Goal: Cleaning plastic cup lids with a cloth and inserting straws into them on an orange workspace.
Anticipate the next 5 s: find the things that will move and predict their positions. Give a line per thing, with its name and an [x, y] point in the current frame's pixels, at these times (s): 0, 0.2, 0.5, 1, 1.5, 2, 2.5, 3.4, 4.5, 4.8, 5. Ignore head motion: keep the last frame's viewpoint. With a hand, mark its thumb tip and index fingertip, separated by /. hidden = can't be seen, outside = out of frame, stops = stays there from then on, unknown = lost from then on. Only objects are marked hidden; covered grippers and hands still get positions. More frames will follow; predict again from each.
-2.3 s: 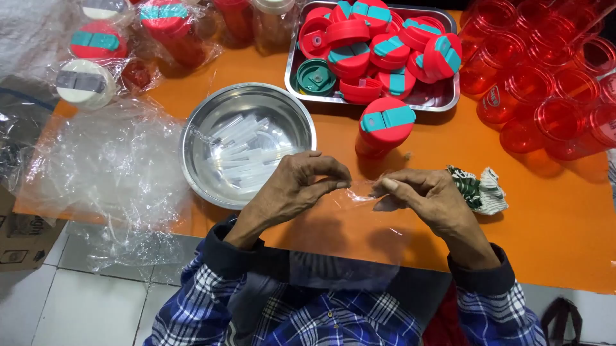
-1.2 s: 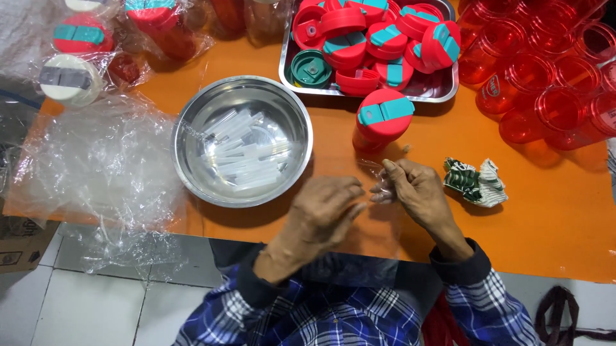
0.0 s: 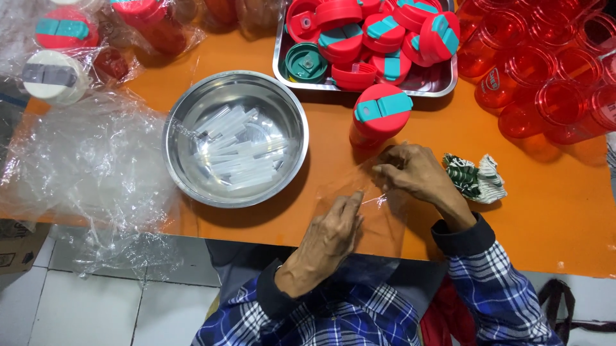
red tumbler with red and teal lid: [379, 116] [379, 116] [379, 116] [372, 120] [412, 99] [393, 129] [395, 118] [368, 117] [362, 117] stops
clear plastic bag: [364, 219] [365, 220] [360, 222] [356, 214] [354, 205] [366, 217] [378, 213] [378, 216] [352, 196] [353, 195] [353, 191]
left hand: [359, 216]/[364, 196] [361, 219]/[359, 210] [352, 215]/[344, 220] [353, 213]/[347, 214] [349, 194]/[340, 197] [358, 182]/[357, 179] [377, 173]/[354, 139] [374, 177]/[318, 94] [380, 142]/[312, 65] [382, 144]/[302, 72] [388, 143]/[302, 72]
right hand: [375, 168]/[376, 174] [375, 170]/[379, 176] [389, 165]/[402, 153] [385, 145]/[361, 82] [405, 123]/[432, 42] [388, 165]/[406, 73] [388, 142]/[408, 77] [369, 133]/[376, 84] [349, 146]/[367, 73] [350, 153]/[361, 78] [348, 154]/[357, 76]

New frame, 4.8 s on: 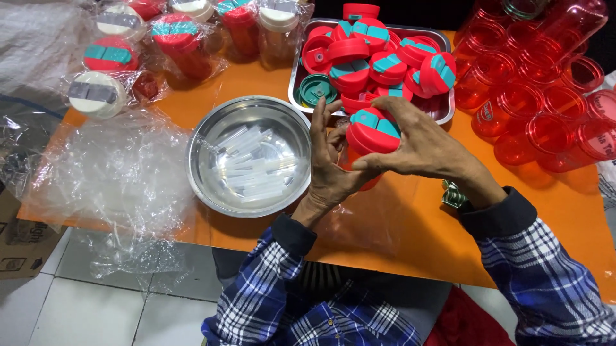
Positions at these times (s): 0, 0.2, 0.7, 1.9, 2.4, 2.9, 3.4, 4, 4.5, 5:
red tumbler with red and teal lid: [371, 141] [370, 140] [377, 133] [368, 150] [372, 165] [371, 175] stops
clear plastic bag: [361, 207] [362, 202] [367, 190] [367, 182] [372, 187] [373, 194] [375, 196] [376, 195] [371, 192] [367, 192]
left hand: [387, 164]/[318, 98] [393, 163]/[320, 98] [381, 180]/[352, 115] [381, 177]/[342, 108] [380, 193]/[358, 130] [381, 215]/[373, 154] [383, 200]/[378, 165] [366, 172]/[363, 141] [352, 147]/[356, 146] [355, 154]/[357, 157]
right hand: [359, 171]/[370, 105] [357, 171]/[366, 103] [366, 160]/[370, 91] [359, 167]/[359, 97] [395, 167]/[385, 160] [398, 166]/[387, 169] [404, 156]/[397, 157] [403, 157]/[402, 150] [405, 165]/[398, 166] [368, 193]/[368, 169]

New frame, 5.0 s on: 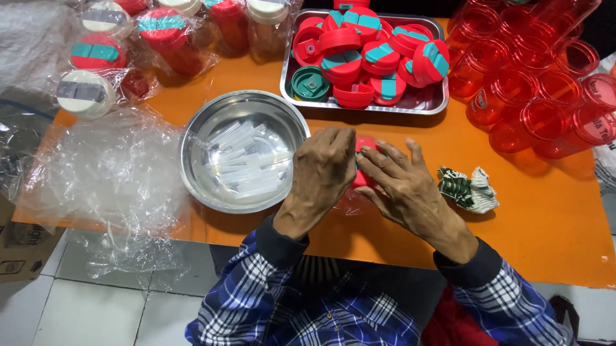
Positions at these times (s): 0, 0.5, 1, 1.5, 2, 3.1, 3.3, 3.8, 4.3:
red tumbler with red and teal lid: [363, 169] [368, 169] [370, 168] [360, 169] [360, 169] [360, 169] [360, 169] [354, 181] [355, 186]
clear plastic bag: [357, 183] [356, 188] [358, 187] [362, 176] [370, 167] [355, 167] [355, 170] [354, 177] [355, 180]
left hand: [345, 146]/[347, 148] [371, 130]/[367, 132] [400, 130]/[376, 134] [368, 172]/[368, 121] [358, 136]/[351, 137] [337, 186]/[348, 147] [351, 153]/[359, 121] [367, 135]/[374, 122] [360, 125]/[379, 114]
right hand: [358, 184]/[358, 160] [355, 185]/[363, 169] [356, 183]/[362, 169] [387, 164]/[405, 140] [431, 141]/[414, 121] [367, 206]/[360, 164] [378, 207]/[345, 151] [367, 200]/[379, 171] [368, 205]/[378, 174]

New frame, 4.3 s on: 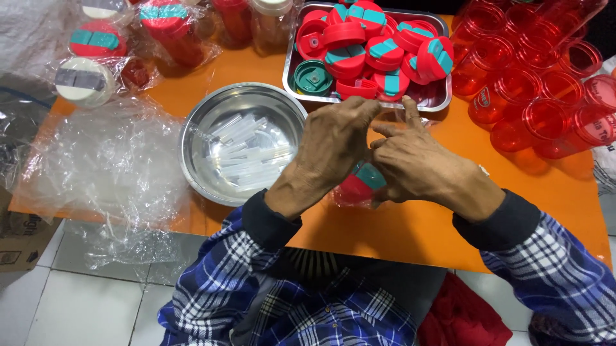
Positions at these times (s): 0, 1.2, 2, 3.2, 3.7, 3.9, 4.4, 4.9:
red tumbler with red and teal lid: [360, 181] [356, 176] [349, 181] [375, 165] stops
clear plastic bag: [360, 175] [354, 161] [369, 152] [374, 154] [382, 154] [382, 153] [385, 148] [387, 146]
left hand: [367, 119]/[387, 108] [370, 179]/[356, 100] [362, 207]/[326, 158] [376, 217]/[327, 153] [367, 170]/[378, 134] [343, 153]/[337, 147] [343, 143]/[330, 141] [340, 140]/[331, 136]
right hand: [372, 201]/[382, 169] [369, 165]/[393, 146] [364, 191]/[383, 181] [407, 161]/[389, 133] [436, 155]/[417, 128] [442, 149]/[441, 149] [451, 145]/[445, 146] [451, 150]/[449, 140]

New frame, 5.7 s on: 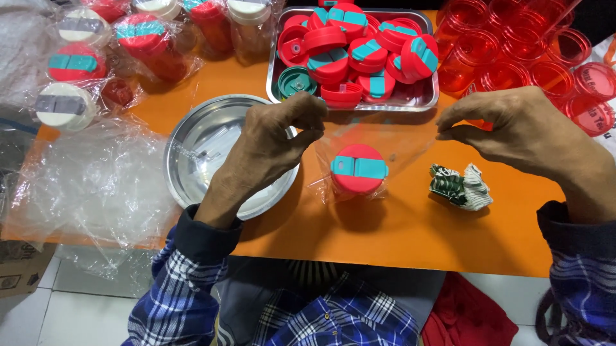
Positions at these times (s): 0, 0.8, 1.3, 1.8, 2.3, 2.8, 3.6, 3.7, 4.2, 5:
clear plastic bag: [366, 156] [365, 153] [361, 156] [362, 157] [364, 160] [358, 174] [357, 189] [359, 190] [368, 187] [369, 179]
left hand: [318, 128]/[324, 116] [362, 184]/[322, 104] [360, 175]/[329, 110] [352, 159]/[336, 120] [345, 165]/[345, 151] [333, 163]/[333, 159] [324, 166]/[326, 175] [324, 171]/[326, 179] [375, 182]/[352, 152] [361, 202]/[357, 155]
right hand: [447, 141]/[440, 127] [400, 194]/[428, 94] [367, 184]/[404, 101] [371, 166]/[389, 111] [375, 157]/[375, 143] [382, 158]/[381, 152] [387, 169]/[392, 178] [386, 167]/[392, 181] [390, 169]/[394, 186] [385, 200]/[382, 198]

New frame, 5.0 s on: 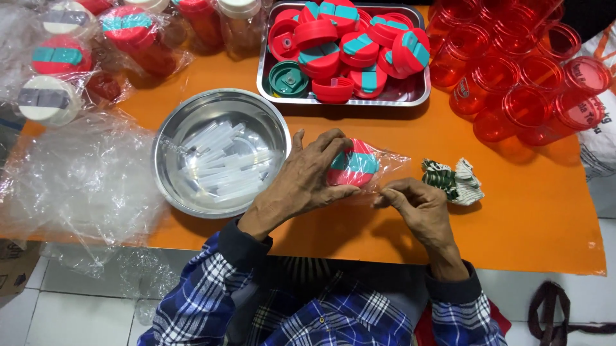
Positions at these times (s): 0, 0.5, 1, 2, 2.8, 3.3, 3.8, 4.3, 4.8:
clear plastic bag: [364, 170] [360, 167] [357, 166] [338, 160] [333, 158] [336, 156] [345, 176] [344, 182] [343, 181]
left hand: [356, 194]/[352, 146] [351, 199]/[351, 147] [350, 197]/[349, 118] [371, 215]/[323, 158] [356, 184]/[318, 151] [318, 185]/[321, 146] [319, 151]/[338, 141] [330, 154]/[342, 144] [326, 153]/[338, 146]
right hand: [381, 193]/[378, 190] [371, 185]/[368, 183] [439, 185]/[465, 143] [327, 175]/[352, 131] [327, 176]/[345, 143] [325, 181]/[349, 135] [383, 199]/[372, 148] [368, 198]/[332, 147] [366, 218]/[345, 144]

